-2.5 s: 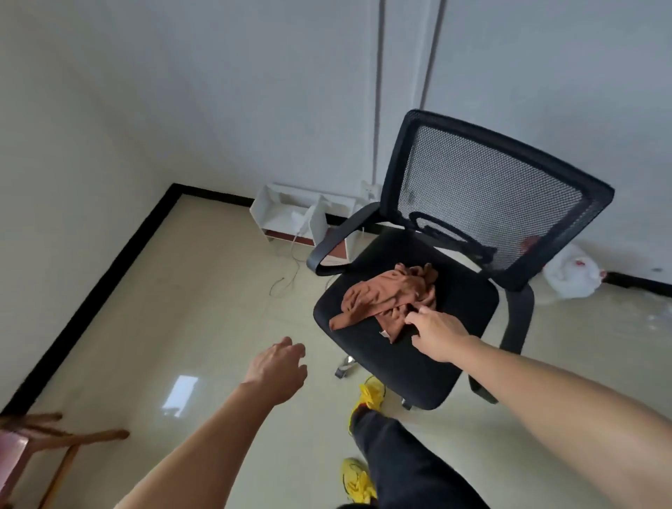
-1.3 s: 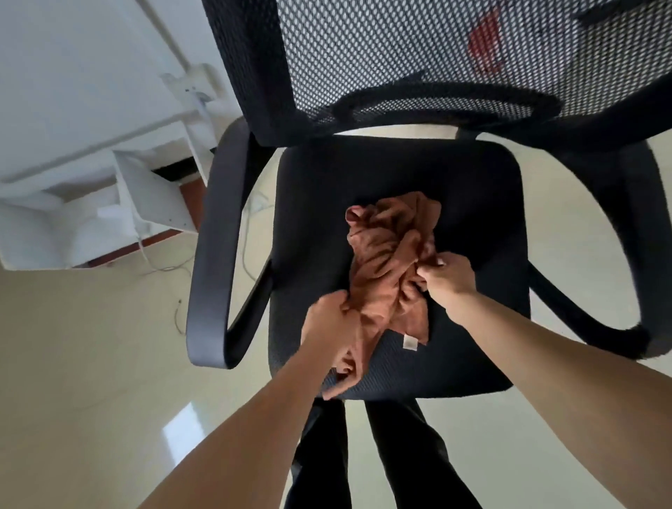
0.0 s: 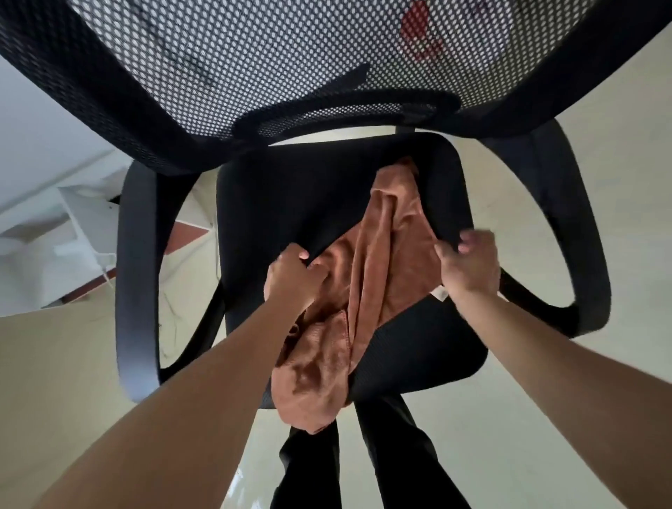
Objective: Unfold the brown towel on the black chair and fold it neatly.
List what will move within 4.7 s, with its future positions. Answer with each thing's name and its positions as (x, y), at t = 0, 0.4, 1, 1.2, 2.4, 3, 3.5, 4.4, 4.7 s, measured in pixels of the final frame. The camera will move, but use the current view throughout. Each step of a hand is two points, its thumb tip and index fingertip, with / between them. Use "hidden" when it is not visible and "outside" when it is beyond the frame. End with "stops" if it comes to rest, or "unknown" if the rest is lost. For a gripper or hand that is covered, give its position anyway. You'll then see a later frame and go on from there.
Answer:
brown towel: (357, 289) (345, 285) (356, 288) (349, 282) (340, 264) (360, 269) (354, 258) stops
left hand: (324, 264)/(307, 256) (271, 294)/(275, 306) (320, 264)/(318, 264) (263, 275)/(259, 278) (279, 262)/(265, 257) (286, 198)/(271, 198) (291, 234)/(267, 244) (310, 227)/(309, 198) (271, 205)/(254, 170)
right hand: (434, 238)/(450, 242) (412, 255)/(411, 259) (440, 230)/(444, 224) (451, 223)/(451, 206) (407, 246)/(415, 252) (437, 173)/(446, 185) (434, 194)/(445, 202) (394, 212)/(386, 183) (409, 178)/(418, 146)

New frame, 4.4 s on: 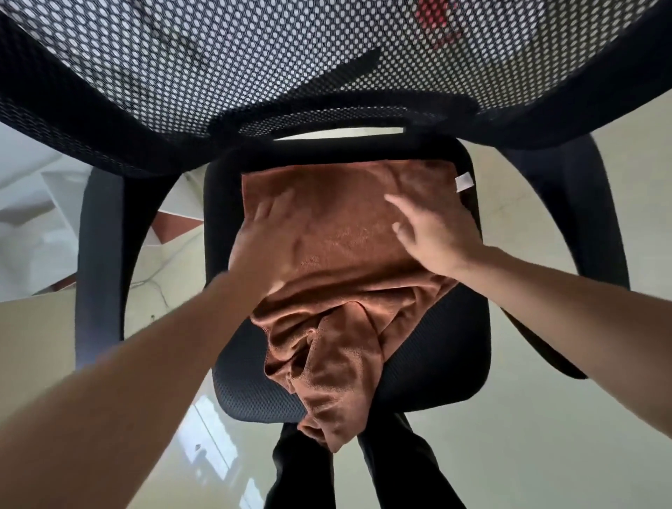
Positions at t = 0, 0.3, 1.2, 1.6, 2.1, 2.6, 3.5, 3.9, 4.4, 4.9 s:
brown towel: (346, 273) (349, 267) (349, 272) (352, 290) (361, 303) (358, 306) (360, 381) (370, 456) (353, 401) (347, 388)
left hand: (303, 235)/(304, 203) (263, 207)/(245, 167) (284, 349)/(283, 360) (267, 361)/(272, 360) (328, 379)/(315, 341) (317, 403)/(325, 391) outside outside outside outside/(302, 502)
right hand: (396, 223)/(389, 190) (416, 184)/(427, 149) (390, 331)/(392, 341) (418, 334)/(417, 335) (436, 373)/(446, 376) (399, 427)/(416, 404) outside outside outside outside/(452, 507)

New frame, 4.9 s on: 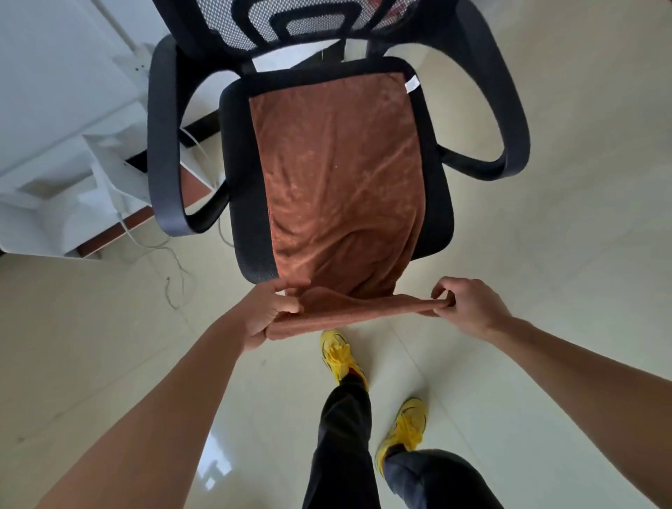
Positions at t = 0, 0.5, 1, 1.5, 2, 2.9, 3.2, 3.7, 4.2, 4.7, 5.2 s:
brown towel: (341, 199) (374, 269) (398, 313) (389, 289) (361, 203) (353, 163) (351, 173) (349, 163) (349, 170) (356, 193) (349, 141)
left hand: (304, 313)/(316, 287) (327, 411)/(334, 409) (335, 471)/(339, 461) (319, 432)/(326, 431) (273, 256)/(276, 253) (242, 96)/(244, 93) (251, 98)/(252, 95) (283, 150)/(262, 155) (303, 257)/(286, 273) (295, 293)/(289, 299) (254, 177)/(254, 170)
right hand: (434, 305)/(436, 302) (495, 382)/(497, 379) (530, 422)/(531, 424) (524, 393)/(517, 390) (480, 231)/(483, 223) (412, 68)/(411, 73) (404, 71)/(405, 76) (406, 105)/(424, 102) (434, 218)/(445, 229) (454, 250)/(463, 256) (443, 125)/(443, 124)

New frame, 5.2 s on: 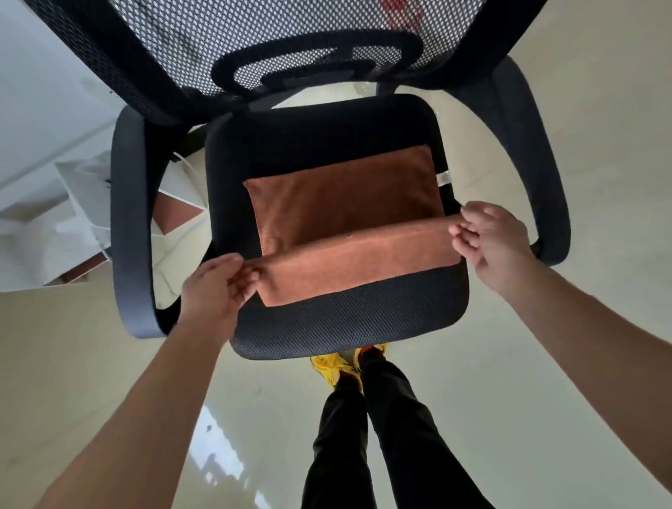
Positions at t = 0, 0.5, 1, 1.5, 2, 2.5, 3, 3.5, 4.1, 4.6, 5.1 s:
brown towel: (352, 226) (347, 205) (347, 205) (352, 235) (347, 257) (344, 253) (315, 253) (307, 267) (310, 263) (320, 263) (345, 265)
left hand: (240, 264)/(240, 260) (240, 176)/(243, 175) (284, 264)/(279, 273) (263, 294)/(251, 292) (298, 274)/(296, 236) (257, 297)/(247, 276) (223, 338)/(217, 320) (293, 288)/(286, 243) (283, 307)/(272, 237) (292, 253)/(291, 230) (307, 208)/(323, 236)
right hand: (462, 209)/(462, 206) (423, 132)/(421, 135) (429, 226)/(439, 240) (445, 252)/(450, 246) (405, 212)/(435, 218) (381, 204)/(395, 205) (262, 263)/(275, 240) (311, 225)/(307, 221) (367, 311)/(367, 312) (341, 276)/(350, 269) (374, 285)/(375, 254)

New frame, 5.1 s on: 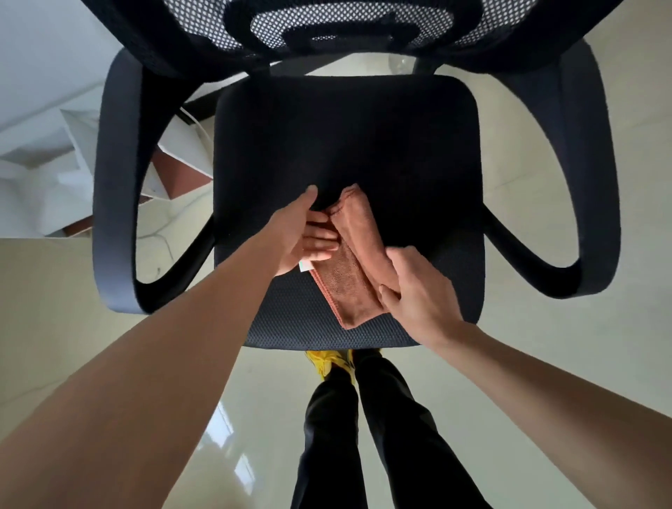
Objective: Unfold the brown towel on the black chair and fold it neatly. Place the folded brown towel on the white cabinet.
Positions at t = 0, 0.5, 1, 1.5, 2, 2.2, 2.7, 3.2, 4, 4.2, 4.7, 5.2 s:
brown towel: (352, 260) (331, 272) (332, 270) (330, 291) (455, 398) outside outside hidden hidden hidden hidden outside
left hand: (319, 192)/(332, 224) (299, 240)/(309, 214) (310, 245)/(310, 236) (307, 263)/(339, 227) (385, 397)/(409, 362) outside/(667, 495) outside unknown
right hand: (381, 286)/(387, 253) (349, 345)/(336, 321) (336, 330)/(338, 314) (337, 319)/(363, 286) (505, 446)/(515, 401) outside outside unknown

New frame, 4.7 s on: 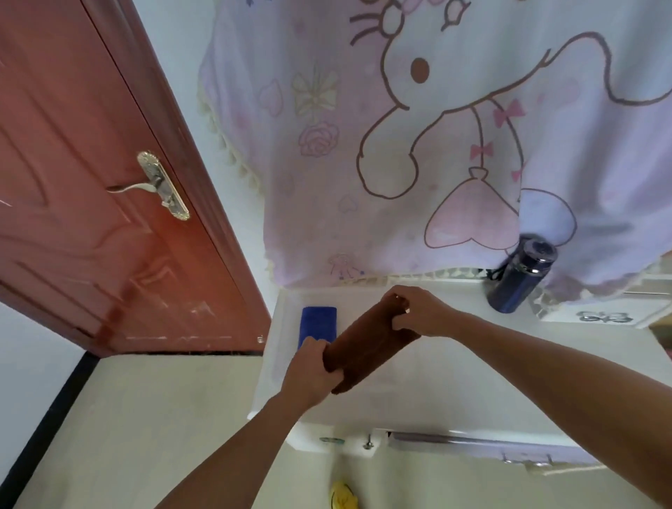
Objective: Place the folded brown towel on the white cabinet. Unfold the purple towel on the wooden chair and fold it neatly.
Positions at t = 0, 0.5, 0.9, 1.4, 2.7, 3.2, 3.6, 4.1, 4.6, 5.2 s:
brown towel: (368, 343) (358, 337) (355, 341) (350, 337) hidden hidden hidden hidden hidden hidden
left hand: (341, 371)/(334, 361) (353, 362)/(341, 357) (351, 377)/(354, 372) (366, 364)/(363, 362) outside unknown
right hand: (394, 325)/(385, 305) (358, 307)/(349, 296) (346, 313)/(346, 307) (359, 317)/(342, 307) outside unknown

